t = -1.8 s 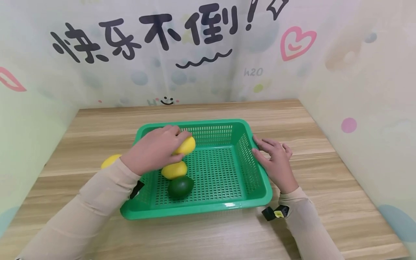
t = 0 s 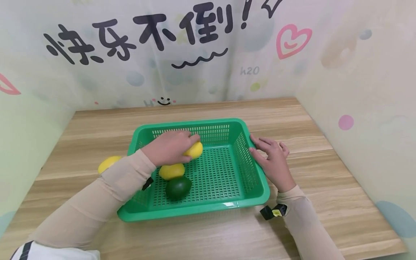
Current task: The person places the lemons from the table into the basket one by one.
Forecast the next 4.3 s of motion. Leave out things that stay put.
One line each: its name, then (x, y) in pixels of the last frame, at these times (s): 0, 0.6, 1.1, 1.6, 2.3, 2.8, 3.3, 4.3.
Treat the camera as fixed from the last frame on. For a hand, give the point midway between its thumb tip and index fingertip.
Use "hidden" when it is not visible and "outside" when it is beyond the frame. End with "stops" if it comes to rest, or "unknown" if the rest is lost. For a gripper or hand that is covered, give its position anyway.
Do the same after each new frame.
left hand: (194, 151) (196, 152) (197, 153) (198, 153) (198, 152) (194, 150) (184, 137) (139, 133)

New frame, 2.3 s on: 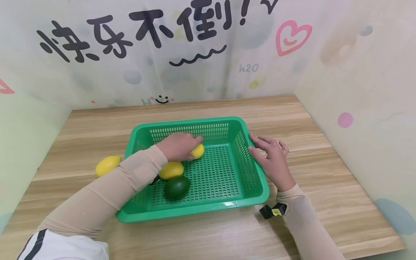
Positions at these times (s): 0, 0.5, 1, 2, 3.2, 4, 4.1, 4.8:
left hand: (197, 151) (193, 149) (183, 136) (136, 133) (118, 158) (122, 177) (122, 178) (126, 185)

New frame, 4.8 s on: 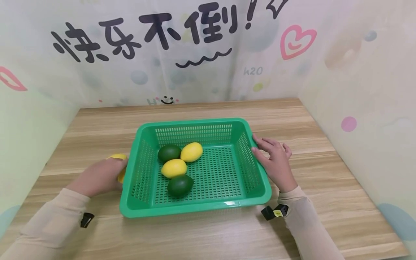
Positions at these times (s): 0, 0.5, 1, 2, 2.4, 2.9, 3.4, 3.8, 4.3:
yellow lemon: (122, 175) (119, 167) (109, 158) (126, 143) (138, 144) (146, 146) (153, 146) (156, 146) (160, 146)
left hand: (132, 182) (125, 171) (110, 160) (128, 145) (141, 146) (149, 147) (155, 149) (158, 149) (160, 149)

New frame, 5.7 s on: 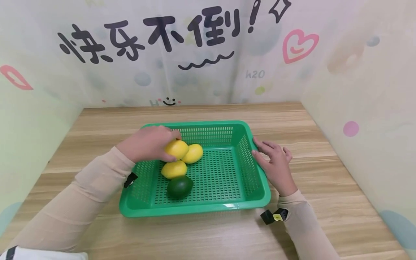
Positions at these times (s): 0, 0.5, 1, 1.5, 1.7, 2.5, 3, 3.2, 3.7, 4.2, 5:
yellow lemon: (176, 150) (179, 150) (183, 151) (189, 152) (190, 152) (195, 155) (200, 157) (201, 157) (203, 158) (205, 158) (206, 160)
left hand: (176, 153) (178, 152) (183, 151) (188, 153) (189, 153) (194, 157) (199, 159) (200, 159) (202, 160) (204, 161) (205, 162)

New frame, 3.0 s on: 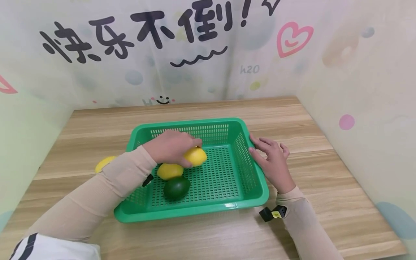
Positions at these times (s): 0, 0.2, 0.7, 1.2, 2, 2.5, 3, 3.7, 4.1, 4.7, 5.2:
left hand: (194, 158) (196, 159) (198, 160) (200, 160) (201, 162) (202, 162) (202, 162) (191, 151) (179, 147) (162, 144) (151, 142)

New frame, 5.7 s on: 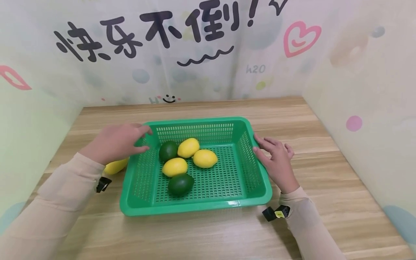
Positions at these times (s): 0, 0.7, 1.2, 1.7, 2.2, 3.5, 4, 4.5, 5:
yellow lemon: (116, 164) (116, 164) (116, 164) (116, 164) (116, 161) (112, 156) (108, 149) (104, 143) (105, 139)
left hand: (149, 143) (131, 147) (125, 153) (121, 159) (120, 160) (114, 156) (108, 149) (105, 144) (106, 140)

